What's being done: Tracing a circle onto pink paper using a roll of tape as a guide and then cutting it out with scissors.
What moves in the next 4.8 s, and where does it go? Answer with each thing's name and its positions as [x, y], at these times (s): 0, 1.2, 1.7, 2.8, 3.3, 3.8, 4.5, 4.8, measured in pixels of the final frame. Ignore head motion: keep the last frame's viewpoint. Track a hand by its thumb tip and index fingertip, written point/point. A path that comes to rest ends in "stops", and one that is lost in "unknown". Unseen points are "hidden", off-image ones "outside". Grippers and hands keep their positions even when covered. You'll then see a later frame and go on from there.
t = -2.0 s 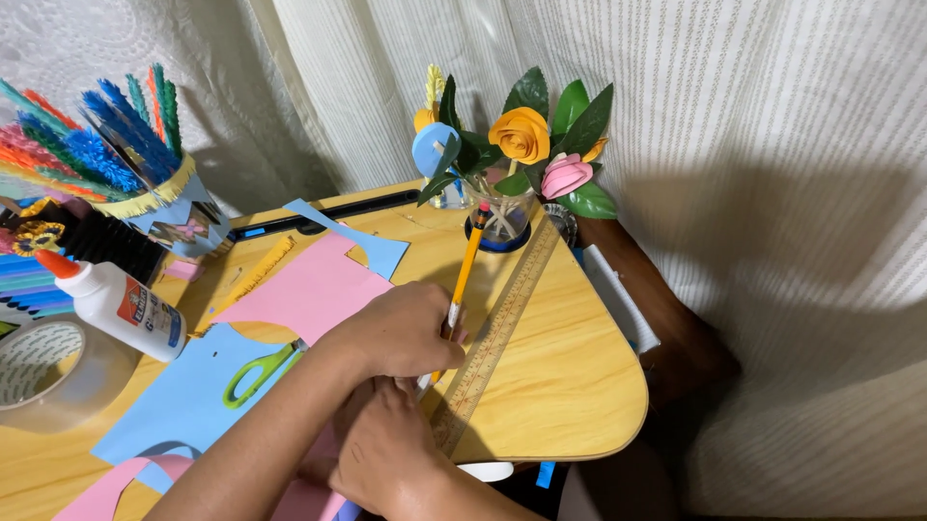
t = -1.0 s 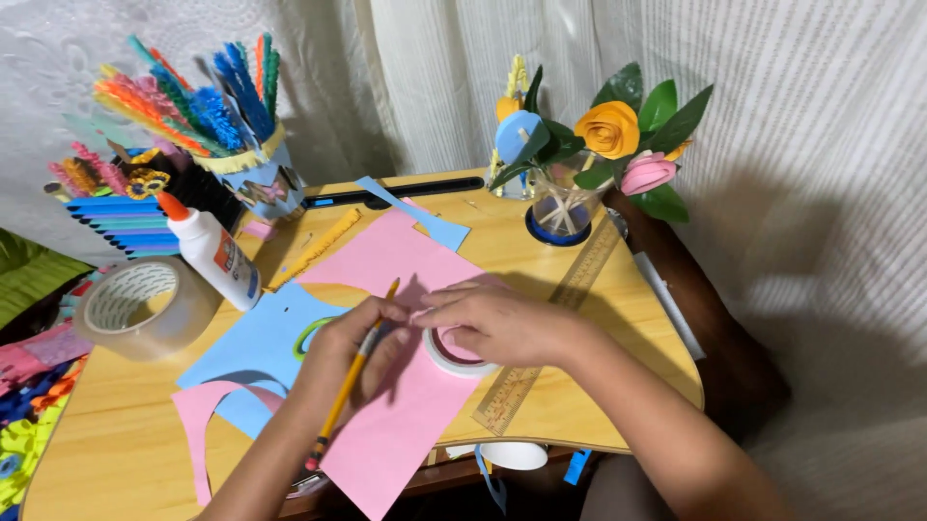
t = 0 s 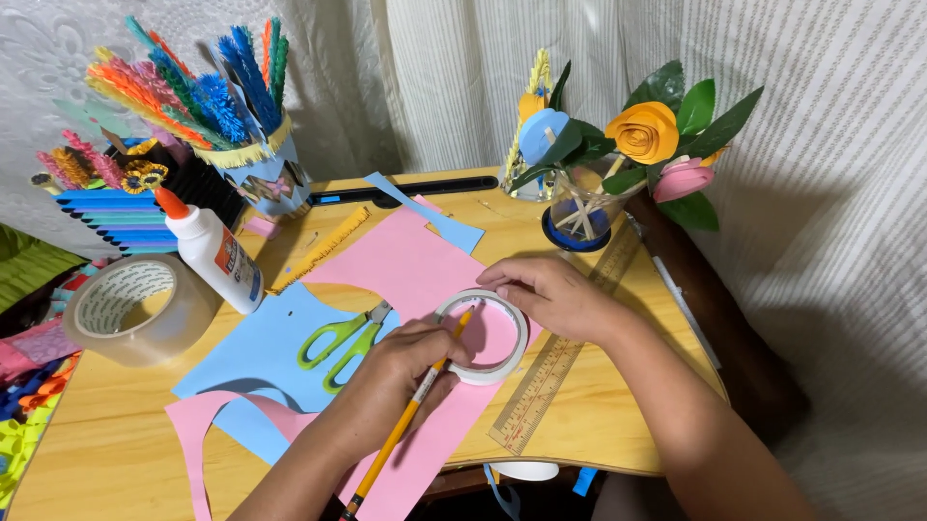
white tape roll: [481, 336] [480, 331] [478, 331] [477, 333] [476, 332] [475, 333] [475, 313] [473, 314]
yellow pencil: [411, 411] [412, 405] [413, 409] [385, 368] [399, 371] [401, 373] [403, 373] [395, 381]
left hand: [460, 372]/[467, 368] [458, 366]/[463, 360] [458, 366]/[462, 359] [401, 344]/[407, 319] [397, 352]/[412, 320] [396, 358]/[412, 321] [416, 355]/[414, 322] [427, 350]/[414, 324]
right hand: [502, 289]/[480, 282] [498, 290]/[476, 286] [501, 299]/[477, 291] [499, 371]/[471, 295] [498, 382]/[461, 292] [504, 381]/[466, 292] [487, 360]/[470, 263] [483, 357]/[469, 261]

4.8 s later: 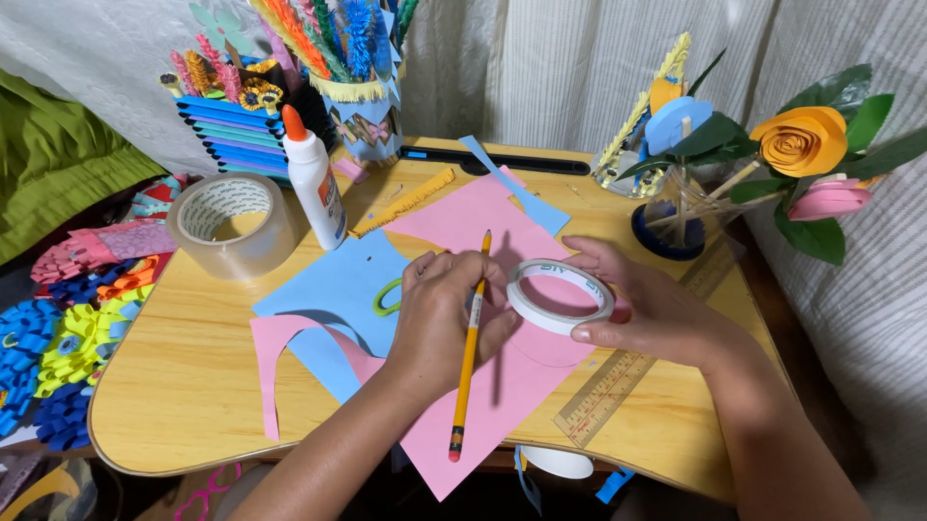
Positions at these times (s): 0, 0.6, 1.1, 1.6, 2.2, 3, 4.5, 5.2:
white tape roll: [561, 295] [558, 297] [556, 305] stops
yellow pencil: [471, 344] [457, 307] [461, 329] [474, 341] [473, 344] [474, 350] stops
left hand: [506, 321]/[501, 293] [458, 293]/[463, 246] [480, 273]/[481, 275] [486, 296]/[488, 297] [485, 308]/[492, 297] [505, 340]/[504, 298] stops
right hand: [568, 340]/[563, 241] [569, 345]/[563, 246] [565, 356]/[561, 246] [562, 360]/[549, 255] [578, 329]/[564, 246] [585, 350]/[563, 255] [585, 356]/[557, 262] [582, 356]/[554, 263]

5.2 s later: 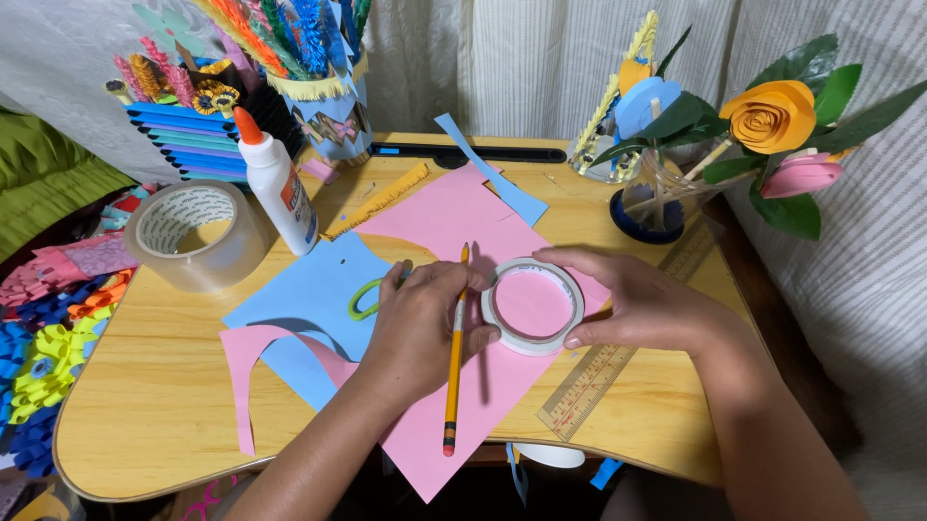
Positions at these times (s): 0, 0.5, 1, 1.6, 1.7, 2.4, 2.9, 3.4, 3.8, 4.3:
yellow pencil: [456, 349] [374, 296] [391, 225] [409, 219] [419, 220] [474, 238] [487, 233] [474, 241] [478, 240] [452, 301]
left hand: [482, 337]/[484, 291] [438, 223]/[460, 220] [475, 208]/[468, 232] [473, 213]/[429, 254] [478, 218]/[431, 256] [499, 235]/[473, 274] [501, 253]/[469, 270] [506, 250]/[462, 278] [507, 250]/[466, 275] [500, 272]/[492, 264]
right hand: [562, 348]/[529, 255] [568, 345]/[534, 257] [561, 353]/[530, 262] [566, 358]/[541, 266] [562, 358]/[540, 267] [562, 354]/[538, 268] stops

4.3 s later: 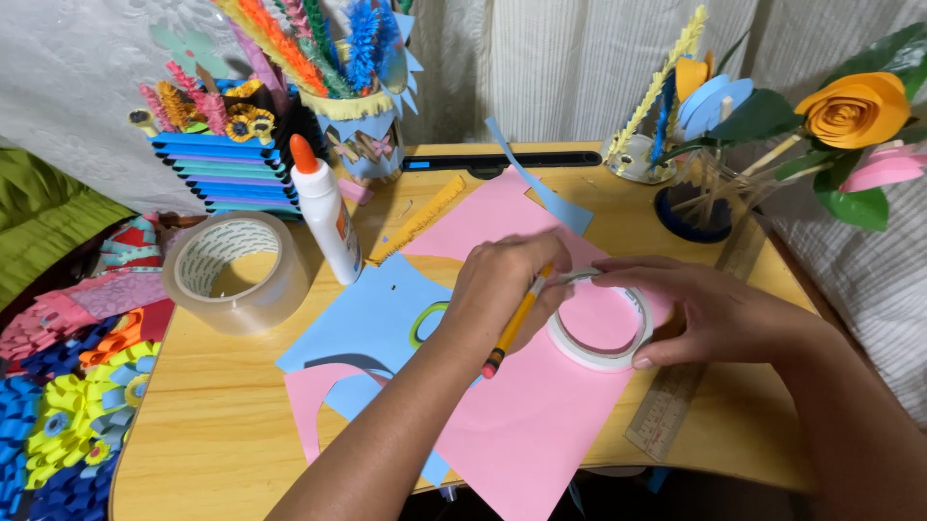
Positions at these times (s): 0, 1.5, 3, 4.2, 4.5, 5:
white tape roll: [600, 320] [604, 322] [573, 311] [603, 330] stops
yellow pencil: [517, 320] [513, 327] [665, 406] [541, 323] [520, 282] [539, 226]
left hand: [564, 285]/[558, 278] [563, 300]/[568, 281] [654, 377]/[664, 374] [594, 358]/[581, 363] [567, 324]/[557, 328] [559, 269]/[554, 266]
right hand: [639, 364]/[596, 283] [641, 331]/[561, 327] [625, 360]/[558, 289] [628, 335]/[577, 340] [632, 333]/[572, 341] [630, 340]/[570, 345]

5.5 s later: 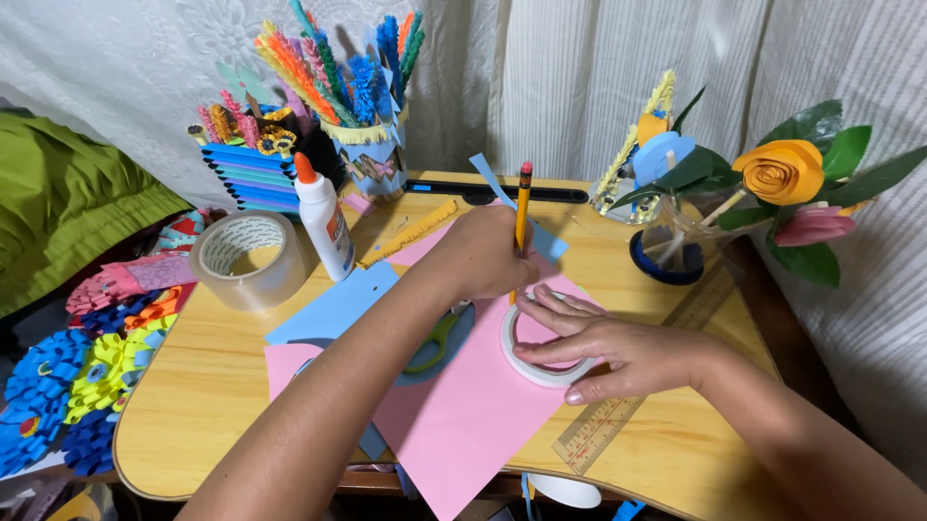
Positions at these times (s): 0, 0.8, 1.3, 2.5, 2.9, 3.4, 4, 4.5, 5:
white tape roll: [553, 339] [550, 339] [553, 357] [551, 357] [557, 342] [561, 336] [566, 333] [591, 337] hidden
yellow pencil: [520, 232] [577, 206] [671, 227] [512, 306] [508, 327] [510, 327] [519, 328] [645, 263] [657, 282]
left hand: [527, 271]/[523, 269] [553, 263]/[546, 259] [613, 273]/[612, 269] [572, 320]/[557, 290] [539, 386]/[533, 311] [533, 388]/[534, 313] [518, 366]/[534, 314] [705, 283]/[638, 323] [684, 308]/[611, 333]
right hand: [567, 402]/[518, 355] [569, 418]/[517, 349] [569, 434]/[531, 364] [573, 460]/[502, 342] [573, 452]/[515, 336] [520, 441]/[515, 327] [478, 419]/[509, 310] [475, 425]/[509, 323] [478, 429]/[500, 330]

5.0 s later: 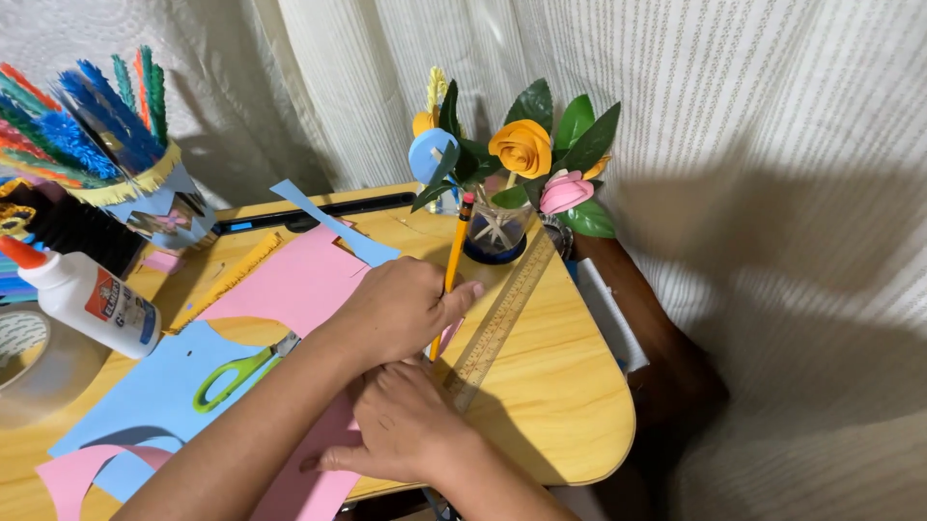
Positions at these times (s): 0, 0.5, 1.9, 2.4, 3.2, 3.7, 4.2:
white tape roll: hidden hidden [405, 330] [379, 329] [449, 323] [492, 319] [492, 319]
yellow pencil: [453, 272] [461, 272] hidden hidden [161, 451] [154, 352] [129, 398]
pink paper sheet: [311, 297] [311, 297] [311, 297] [311, 297] [311, 297] [332, 376] [324, 364]
right hand: [309, 469]/[330, 356] [313, 471]/[329, 358] [377, 383]/[364, 338] [385, 367]/[370, 342] [441, 322]/[454, 315] [401, 335]/[405, 281] [404, 310]/[404, 281]

